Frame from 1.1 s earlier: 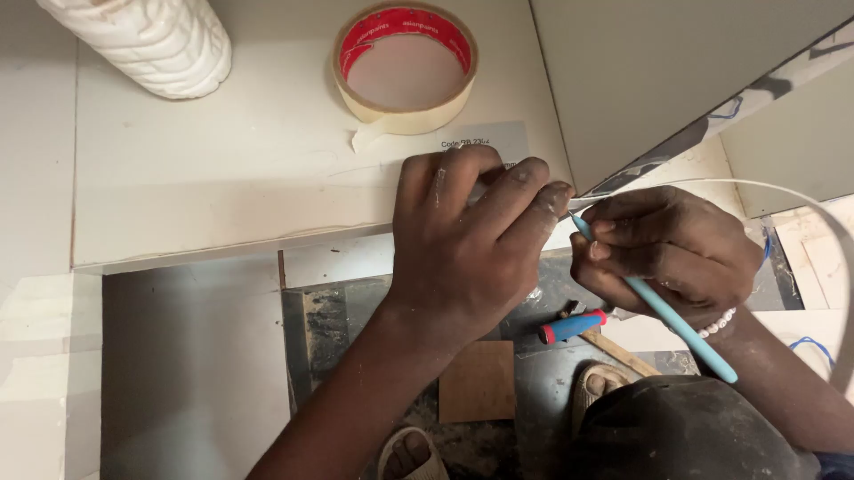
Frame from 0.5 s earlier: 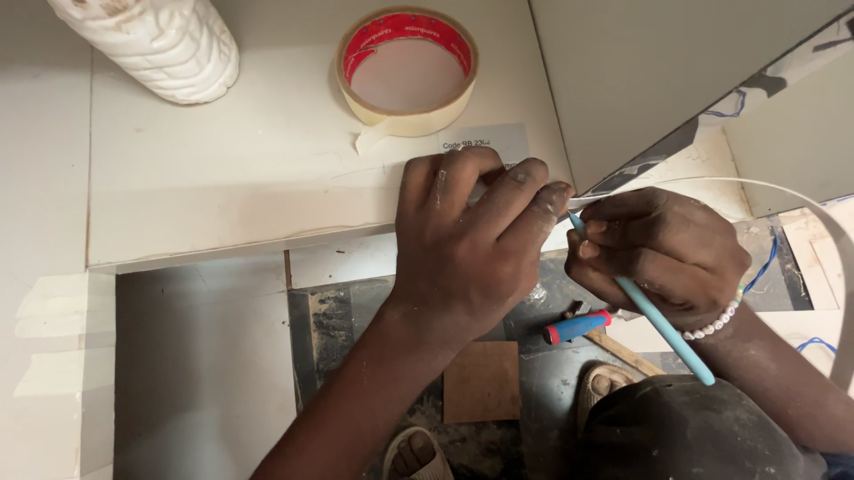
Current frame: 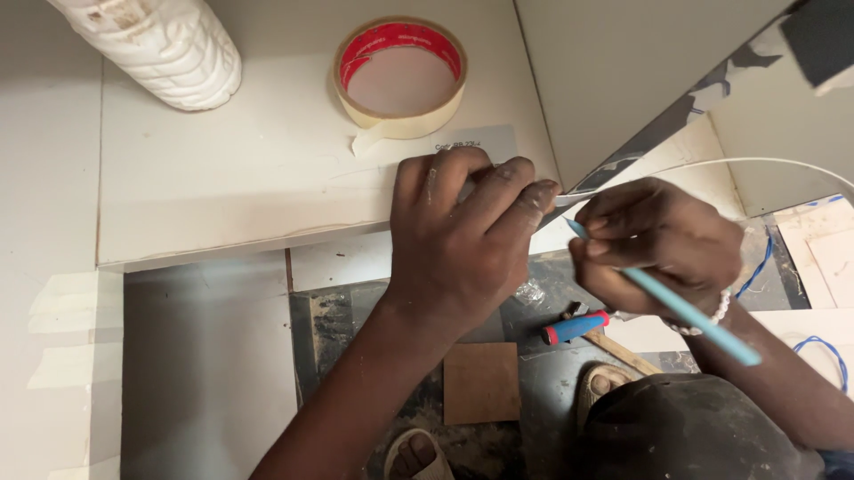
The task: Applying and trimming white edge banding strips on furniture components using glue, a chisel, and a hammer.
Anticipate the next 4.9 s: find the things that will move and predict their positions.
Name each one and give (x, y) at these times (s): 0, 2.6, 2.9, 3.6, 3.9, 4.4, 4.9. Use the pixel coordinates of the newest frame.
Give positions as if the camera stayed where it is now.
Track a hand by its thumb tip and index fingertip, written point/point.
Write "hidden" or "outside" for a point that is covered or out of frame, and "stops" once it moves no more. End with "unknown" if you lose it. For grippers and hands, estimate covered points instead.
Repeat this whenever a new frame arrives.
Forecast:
light blue pen: (660, 291) hidden (822, 350) (597, 341) (619, 321) hidden hidden
chisel with blue and red handle: (596, 321) (596, 321) (596, 321) (608, 286) (643, 373) (653, 380) (653, 380)
long white edge banding strip: (574, 196) outside (598, 354) (560, 384) (580, 378) (624, 377) (605, 371)
left hand: (543, 200)/(544, 186) (839, 431)/(848, 364) (553, 381)/(545, 350) (493, 381)/(492, 364) (492, 366)/(493, 352) (484, 360)/(485, 348) (484, 355)/(483, 344)

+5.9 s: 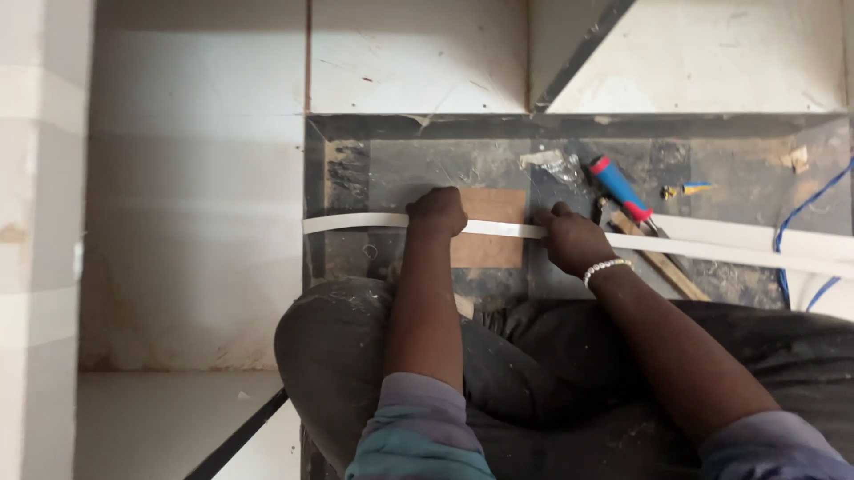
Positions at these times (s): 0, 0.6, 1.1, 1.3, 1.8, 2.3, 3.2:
chisel with blue and red handle: (636, 208) (619, 152) (535, 204) (532, 201) (524, 197) (517, 191) (507, 194)
long white edge banding strip: (567, 236) (561, 239) (552, 231) (546, 227) (534, 226) (529, 224) (551, 217)
left hand: (456, 216)/(454, 211) (454, 214)/(459, 210) (468, 208)/(477, 206) (477, 230)/(484, 208) (484, 228)/(491, 210) (478, 223)/(491, 203) (492, 226)/(492, 200)
right hand: (546, 240)/(541, 222) (607, 168)/(634, 140) (551, 213)/(588, 179) (544, 212)/(579, 177) (531, 216)/(564, 183) (521, 208)/(557, 178) (530, 213)/(542, 143)

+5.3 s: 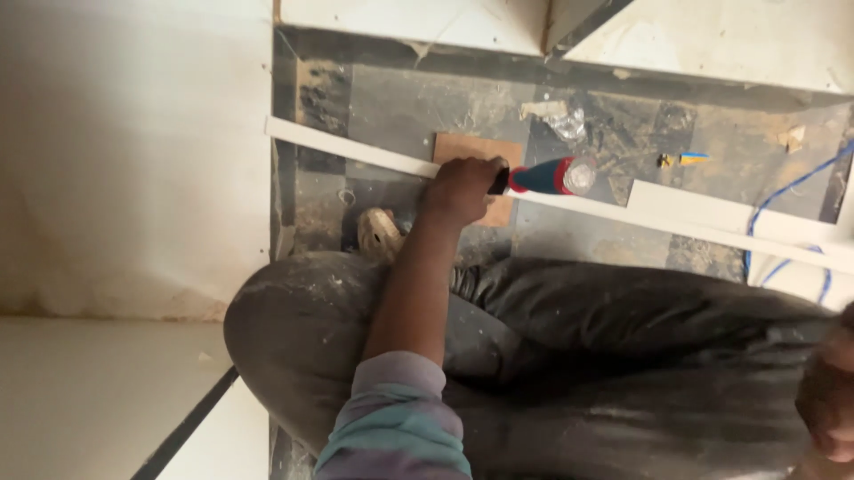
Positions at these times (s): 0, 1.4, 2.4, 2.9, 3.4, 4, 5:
chisel with blue and red handle: (534, 179) (533, 176) (569, 87) (615, 113) (727, 213) (591, 164) (632, 187)
short white edge banding strip: hidden hidden hidden hidden (344, 156) (365, 140) hidden
left hand: (485, 203)/(498, 173) (485, 199)/(492, 172) (533, 198)/(524, 162) (566, 259)/(572, 210) (627, 324)/(612, 279) (390, 140)/(393, 143) unknown
right hand: outside/(830, 331) (646, 367)/(647, 318) unknown

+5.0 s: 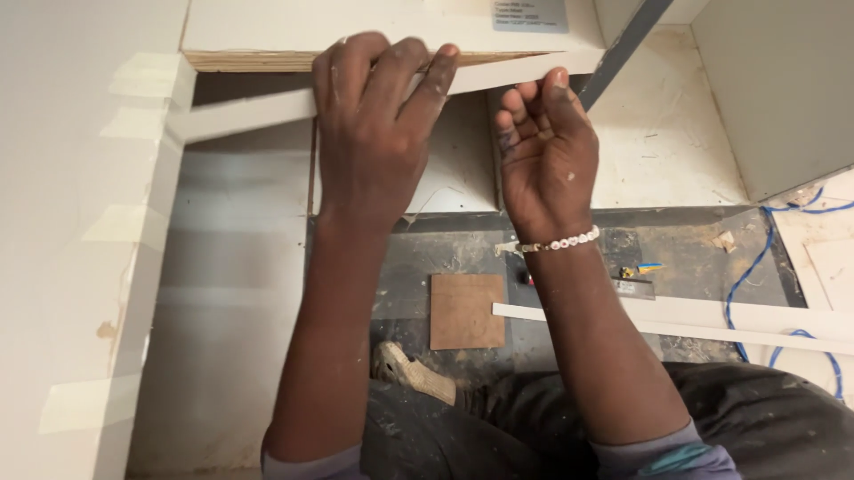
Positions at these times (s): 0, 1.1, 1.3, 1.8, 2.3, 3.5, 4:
short white edge banding strip: (387, 95) (300, 106) (302, 100) (293, 106) (299, 106) (381, 83) (432, 210)
left hand: (433, 82)/(444, 56) (212, 97)/(216, 98) (220, 98)/(229, 97) (230, 110)/(241, 109) (231, 96)/(235, 95) (240, 61)/(252, 91) (354, 145)/(326, 146)
right hand: (564, 76)/(545, 86) (483, 84)/(464, 72) (496, 87)/(474, 72) (478, 83)/(472, 69) (470, 77)/(474, 69) (599, 90)/(623, 78) (548, 258)/(563, 235)

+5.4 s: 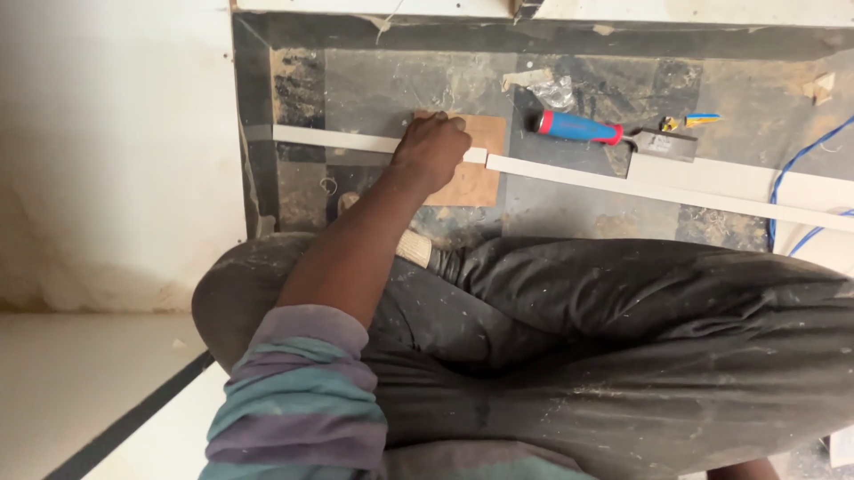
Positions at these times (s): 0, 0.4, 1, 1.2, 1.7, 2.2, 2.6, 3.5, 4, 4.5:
chisel with blue and red handle: (608, 133) (608, 133) (608, 133) (608, 133) (549, 140) (604, 111) (502, 113) (474, 126) (470, 131) (465, 134)
short white edge banding strip: (379, 143) (374, 149) (367, 147) (368, 161) (368, 170) (368, 168) (371, 157) stops
left hand: (442, 152)/(453, 153) (442, 157)/(456, 151) (442, 162)/(454, 157) (441, 164)/(457, 158) (438, 169)/(454, 163) (441, 167)/(458, 157) (448, 159)/(471, 147) (475, 168)/(480, 139) (485, 170)/(484, 138) (485, 168)/(485, 138)

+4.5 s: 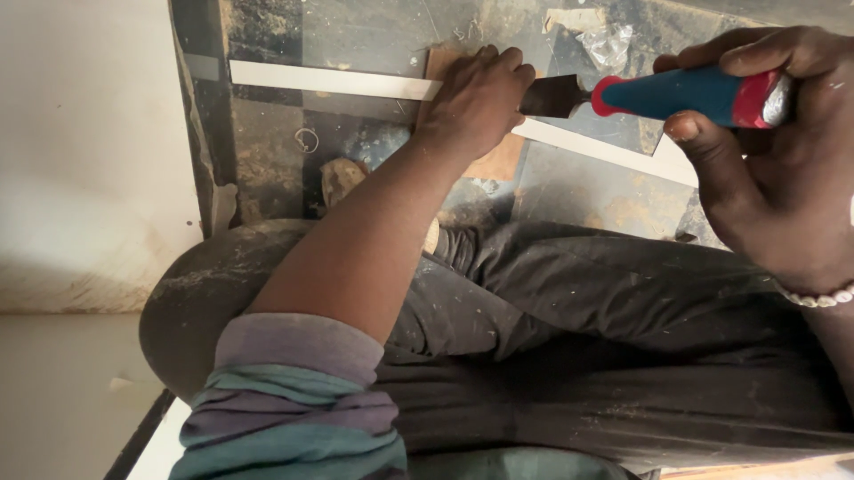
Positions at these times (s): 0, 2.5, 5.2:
chisel with blue and red handle: (643, 97) (589, 46) (633, 152)
short white edge banding strip: (376, 85) (374, 94) (384, 104)
left hand: (513, 120)/(519, 82) (601, 88)/(618, 12) (452, 88)/(451, 70)
right hand: (669, 124)/(738, 65) (753, 446)/(816, 400) outside

